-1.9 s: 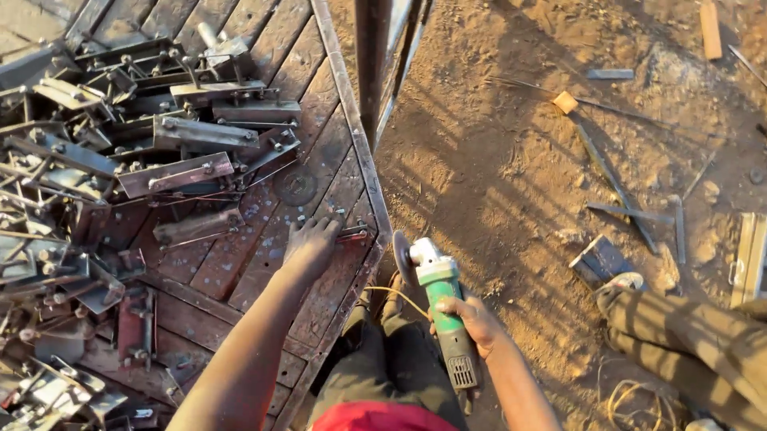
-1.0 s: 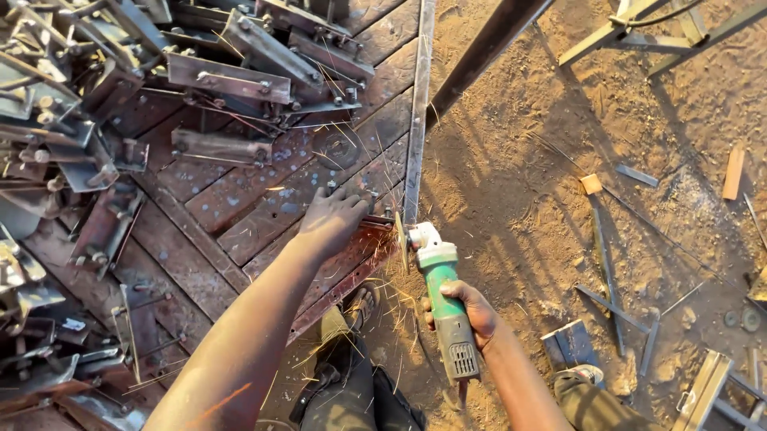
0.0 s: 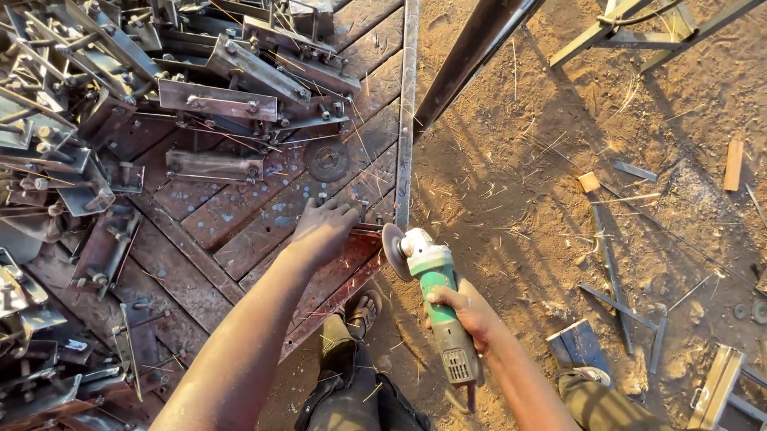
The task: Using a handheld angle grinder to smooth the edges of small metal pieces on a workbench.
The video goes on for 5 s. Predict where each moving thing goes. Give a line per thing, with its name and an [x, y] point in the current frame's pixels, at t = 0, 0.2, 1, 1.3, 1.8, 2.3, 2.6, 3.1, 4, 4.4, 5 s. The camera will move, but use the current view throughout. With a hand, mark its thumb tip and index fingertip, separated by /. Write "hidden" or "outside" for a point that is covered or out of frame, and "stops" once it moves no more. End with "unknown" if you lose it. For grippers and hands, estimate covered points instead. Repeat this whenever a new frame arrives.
green angle grinder: [440, 299] [439, 300] [459, 336] [464, 346] [471, 328] [451, 312] [455, 310] [457, 301] [466, 279] [472, 277] [476, 277]
steel angle bracket with bolts: [356, 229] [356, 230] [350, 255] [371, 242] [396, 237] [393, 233] [393, 230] stops
left hand: [346, 238]/[349, 228] [343, 243]/[350, 228] [345, 258]/[347, 243] [357, 246]/[366, 230] [396, 257]/[398, 220] [393, 251]/[398, 210] [391, 240]/[398, 201] [376, 197]/[377, 194] [382, 201]/[379, 185] [384, 201]/[382, 183] [385, 206]/[380, 196]
right hand: [427, 297]/[432, 288] [429, 302]/[435, 288] [452, 336]/[443, 336] [457, 347]/[449, 345] [466, 327]/[459, 319] [450, 315]/[441, 308] [457, 313]/[447, 304] [458, 302]/[441, 297] [464, 283]/[457, 272] [468, 281]/[463, 261] [470, 279]/[465, 265]

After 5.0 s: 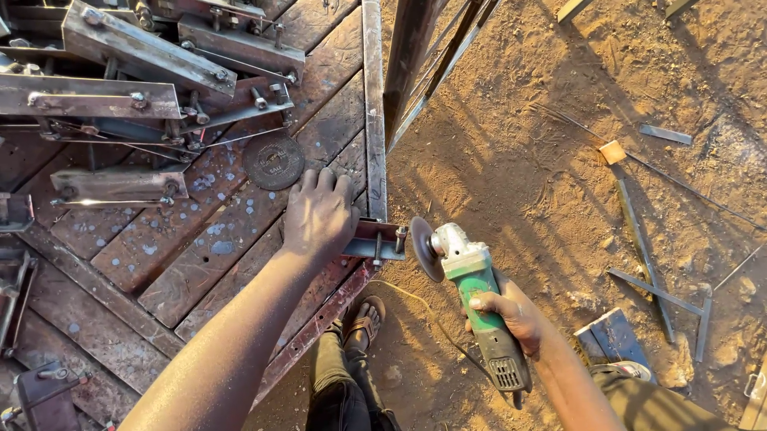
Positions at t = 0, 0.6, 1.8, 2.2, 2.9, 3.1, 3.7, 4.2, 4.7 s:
green angle grinder: [477, 297] [480, 286] [467, 382] [471, 371] [453, 318] [457, 309] [478, 300] [472, 302] [486, 296]
steel angle bracket with bolts: [360, 237] [359, 239] [326, 225] [346, 224] [376, 225] stops
left hand: [349, 212]/[342, 199] [348, 213]/[342, 203] [288, 220]/[273, 223] [333, 229]/[350, 206] [377, 186]/[368, 192] [373, 184]/[367, 193] [366, 190]/[368, 192] [377, 183]/[365, 192] [375, 184]/[366, 191]
right hand: [468, 302]/[462, 279] [471, 289]/[464, 266] [464, 389]/[463, 369] [469, 376]/[467, 356] [455, 322]/[436, 312] [457, 314]/[442, 304] [470, 304]/[467, 279] [468, 307]/[454, 311] [479, 297]/[472, 277]

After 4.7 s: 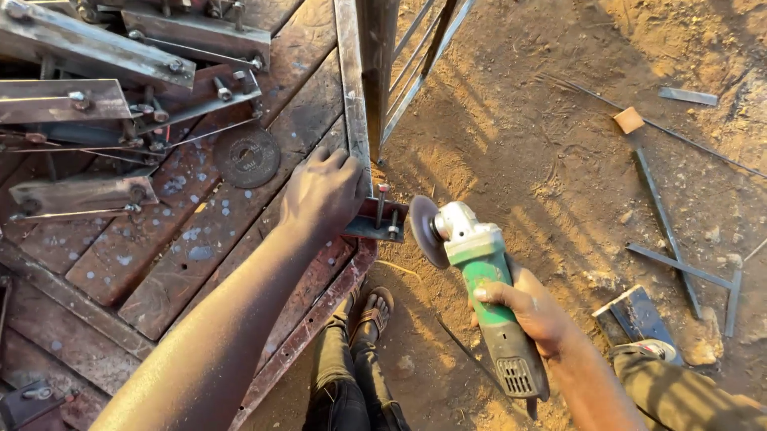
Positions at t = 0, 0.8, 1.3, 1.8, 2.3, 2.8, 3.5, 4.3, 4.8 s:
green angle grinder: [485, 290] [462, 301] [451, 337] [441, 331] [439, 326] [434, 339] [476, 317] [470, 317] [487, 293]
left hand: [358, 174]/[348, 183] [354, 172]/[348, 185] [379, 202]/[359, 187] [372, 194]/[361, 193] [367, 195]/[359, 192] [369, 192]/[356, 195] [370, 192]/[357, 193] [373, 192]/[356, 193] [360, 186]/[346, 194]
right hand: [477, 293]/[470, 269] [457, 305]/[451, 279] [446, 343]/[440, 330] [436, 341]/[441, 310] [428, 332]/[433, 300] [424, 352]/[424, 309] [471, 326]/[467, 303] [465, 332]/[454, 321] [471, 306]/[481, 269]

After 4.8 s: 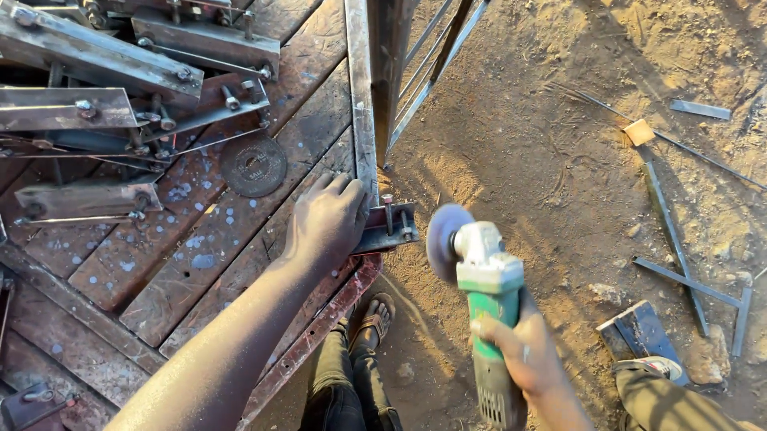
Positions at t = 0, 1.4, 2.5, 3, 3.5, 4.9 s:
green angle grinder: [491, 311] [523, 308] outside outside outside outside
steel angle bracket with bolts: [372, 230] outside hidden hidden hidden hidden
steel angle bracket with bolts: [30, 407] [30, 407] [192, 253] [218, 278] [221, 302] [307, 333]
left hand: [366, 199]/[351, 206] outside/[60, 426] [160, 277]/[148, 265] [164, 288]/[152, 281] [114, 265]/[177, 312] [206, 379]/[259, 388]
right hand: [475, 324]/[486, 286] [517, 325]/[488, 344] outside outside/[468, 420] outside outside

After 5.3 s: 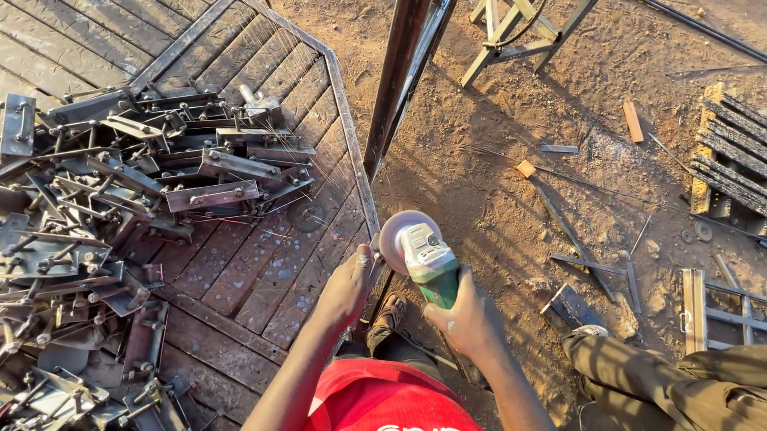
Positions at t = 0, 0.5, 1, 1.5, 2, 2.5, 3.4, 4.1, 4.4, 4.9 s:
green angle grinder: [439, 281] [439, 275] [449, 273] [445, 274] [440, 290] [444, 298] [430, 315] [470, 305] [474, 300] [466, 299]
steel angle bracket with bolts: [370, 285] [381, 297] [373, 283] [371, 269] [374, 262] [382, 262] [350, 220] [325, 226] [360, 255] [382, 272]
left hand: [366, 247]/[381, 269] [376, 254]/[384, 277] [358, 259]/[374, 275] [345, 257]/[375, 268] [346, 244]/[379, 256] [352, 239]/[371, 224] [349, 213]/[349, 215] [305, 207]/[323, 202] [363, 233]/[359, 240] [365, 239]/[383, 253]
right hand: [429, 308]/[452, 286] [427, 298]/[454, 272] [433, 291]/[462, 265] [426, 294]/[457, 275] [426, 316]/[454, 287] [431, 325]/[457, 290] [432, 347]/[448, 299] [460, 326]/[476, 292] [460, 321]/[477, 289] [446, 322]/[469, 293]

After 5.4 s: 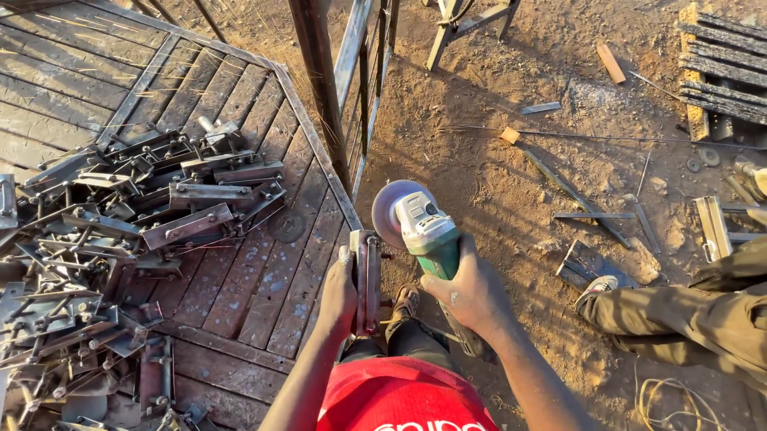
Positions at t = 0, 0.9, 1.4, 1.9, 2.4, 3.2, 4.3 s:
green angle grinder: [437, 255] [416, 263] [412, 264] [413, 258] [415, 262] [435, 280] [428, 280]
steel angle bracket with bolts: [366, 283] [352, 284] [347, 283] [347, 291] [349, 302] [294, 304] [334, 288]
left hand: [346, 251]/[365, 278] [333, 258]/[354, 278] [330, 257]/[348, 277] [335, 262]/[352, 283] [346, 258]/[353, 277] [304, 305]/[308, 313] [341, 280]/[336, 296]
right hand: [417, 279]/[449, 255] [406, 289]/[435, 261] [401, 287]/[432, 256] [402, 283]/[431, 253] [407, 288]/[432, 253] [414, 303]/[443, 261] [414, 300]/[444, 274]

